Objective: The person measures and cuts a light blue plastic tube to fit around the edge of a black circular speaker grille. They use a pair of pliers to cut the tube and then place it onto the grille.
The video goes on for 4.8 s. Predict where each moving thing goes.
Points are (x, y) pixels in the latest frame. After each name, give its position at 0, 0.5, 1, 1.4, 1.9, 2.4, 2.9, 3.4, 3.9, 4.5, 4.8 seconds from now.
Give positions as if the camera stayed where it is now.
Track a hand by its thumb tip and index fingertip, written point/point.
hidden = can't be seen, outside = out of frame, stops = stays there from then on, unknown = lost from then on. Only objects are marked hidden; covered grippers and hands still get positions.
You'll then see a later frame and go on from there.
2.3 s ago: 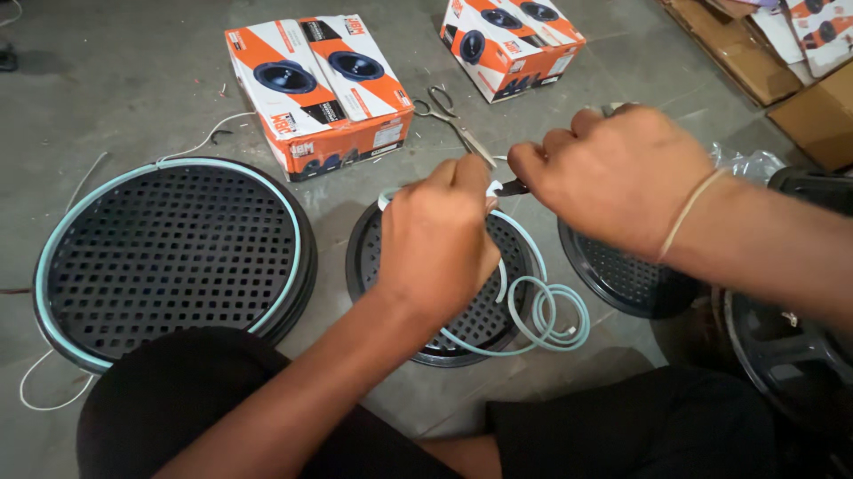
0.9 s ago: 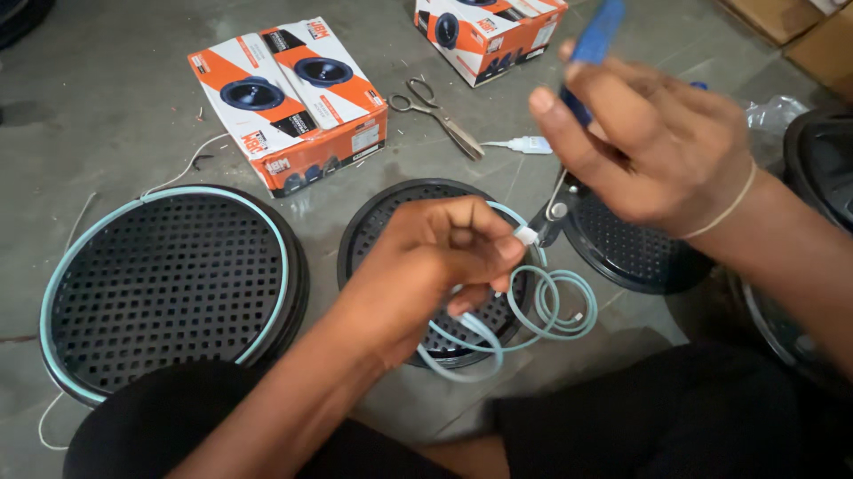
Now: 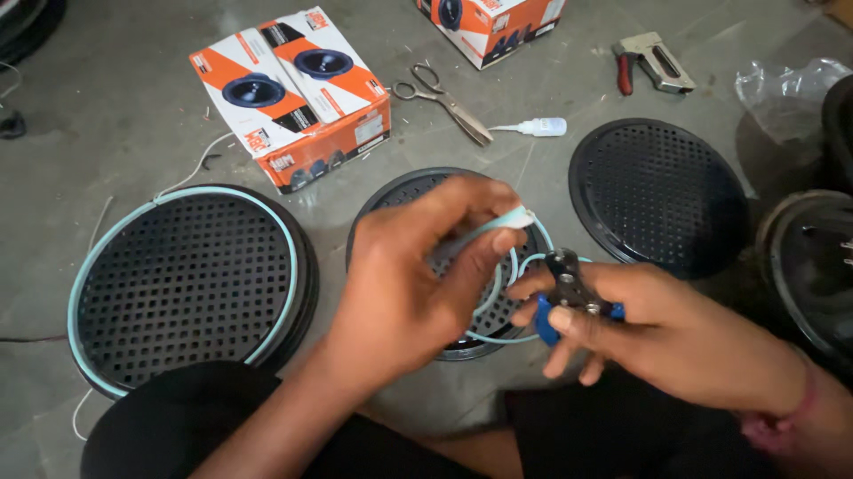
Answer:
blue-handled cutting pliers: (570, 293) (584, 274) (598, 271) (578, 259) (556, 243) (571, 194) (576, 188) (567, 189) (553, 203) (532, 202) (540, 202)
left hand: (506, 238)/(505, 208) (514, 250)/(521, 223) (501, 263)/(522, 233) (498, 245)/(507, 218) (492, 221)/(507, 209) (500, 224)/(511, 212) (502, 225)/(504, 206) (503, 227)/(509, 205) (498, 228)/(493, 194) (504, 228)/(502, 212) (507, 232)/(501, 214)
right hand: (560, 316)/(524, 304) (576, 304)/(565, 310) (591, 302)/(593, 311) (575, 299)/(612, 289) (530, 270)/(571, 260) (618, 225)/(596, 131) (628, 201)/(610, 95) (619, 202)/(590, 95) (592, 235)/(575, 152) (570, 234)/(558, 162) (574, 205)/(563, 160)

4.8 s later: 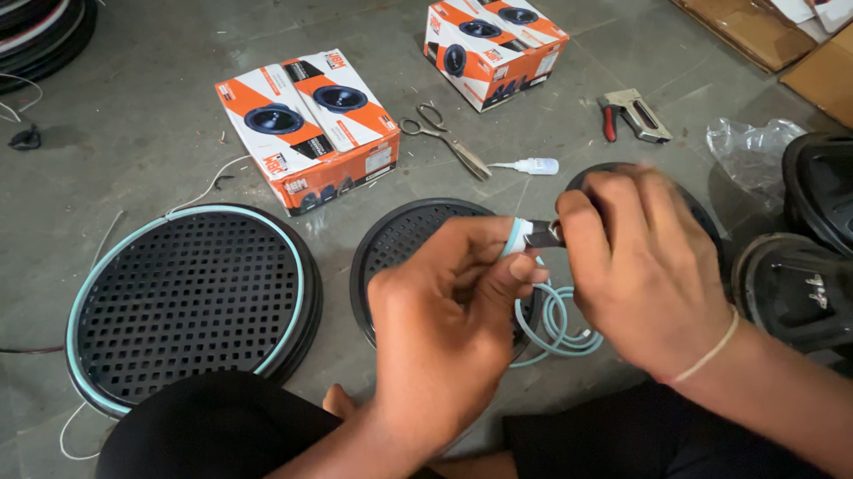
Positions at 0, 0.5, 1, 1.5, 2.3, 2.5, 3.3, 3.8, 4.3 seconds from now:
light blue flexible tube: (536, 286) (520, 295) (518, 298) (517, 294) (529, 289) stops
blue-handled cutting pliers: (549, 234) (543, 230) (529, 225) (531, 221) (555, 234) (553, 235) (540, 238) (549, 228) (557, 241)
left hand: (525, 257)/(519, 241) (482, 258)/(497, 216) (491, 236)/(487, 229) (497, 236)/(495, 230) (515, 254)/(511, 244) (517, 251)/(511, 245) (494, 255)/(489, 228) (500, 234)/(491, 231) (511, 246)/(504, 247)
right hand: (579, 238)/(570, 199) (574, 260)/(565, 229) (572, 259)/(551, 215) (569, 247)/(547, 184) (581, 249)/(566, 174) (577, 268)/(565, 171) (573, 285)/(558, 222) (572, 275)/(556, 206) (581, 284)/(586, 195)

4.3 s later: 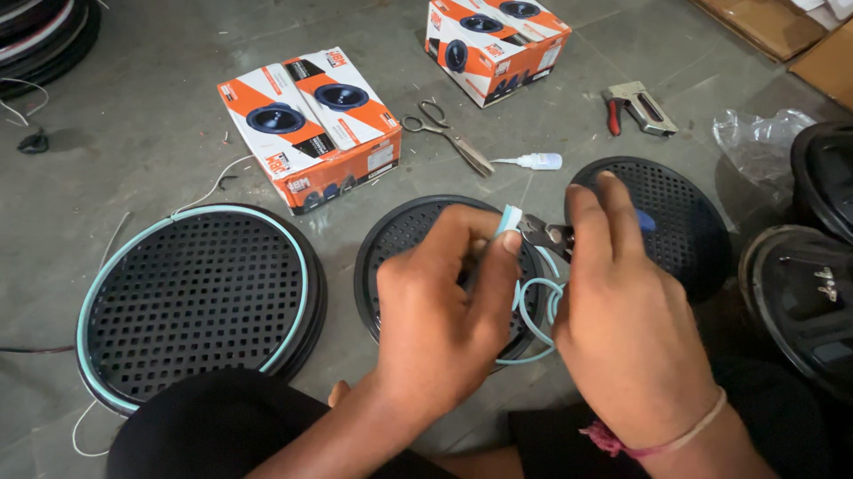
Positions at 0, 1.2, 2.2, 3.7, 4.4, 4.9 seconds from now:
blue-handled cutting pliers: (557, 236) (548, 244) (548, 242) (550, 245) (541, 252) (538, 251)
left hand: (510, 240)/(503, 241) (515, 256)/(509, 251) (505, 239)/(499, 239) (511, 251)/(509, 251) (515, 265)/(509, 254) (505, 274)/(507, 252)
right hand: (582, 279)/(586, 189) (573, 272)/(573, 246) (572, 277)/(557, 212) (575, 272)/(569, 197) (568, 294)/(554, 241) (564, 273)/(567, 265)

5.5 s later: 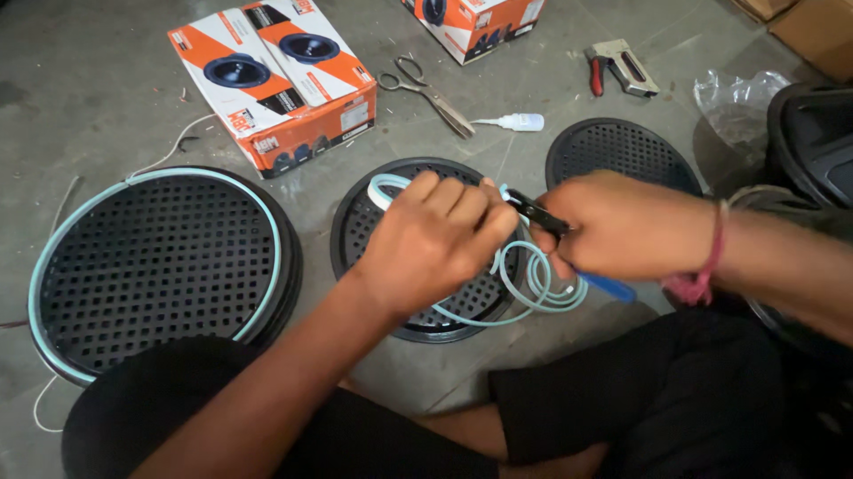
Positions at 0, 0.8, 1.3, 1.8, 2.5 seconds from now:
light blue flexible tube: (504, 250) (495, 208) (494, 189) (461, 188) (510, 259)
blue-handled cutting pliers: (549, 222) (515, 208) (521, 204) (520, 205) (538, 232)
left hand: (486, 216)/(494, 209) (500, 213)/(499, 200) (508, 224)/(512, 198) (501, 244)/(509, 189) (484, 242)/(499, 229)
right hand: (558, 258)/(550, 260) (522, 240)/(527, 170) (530, 235)/(529, 175) (516, 230)/(528, 215) (552, 259)/(549, 252)

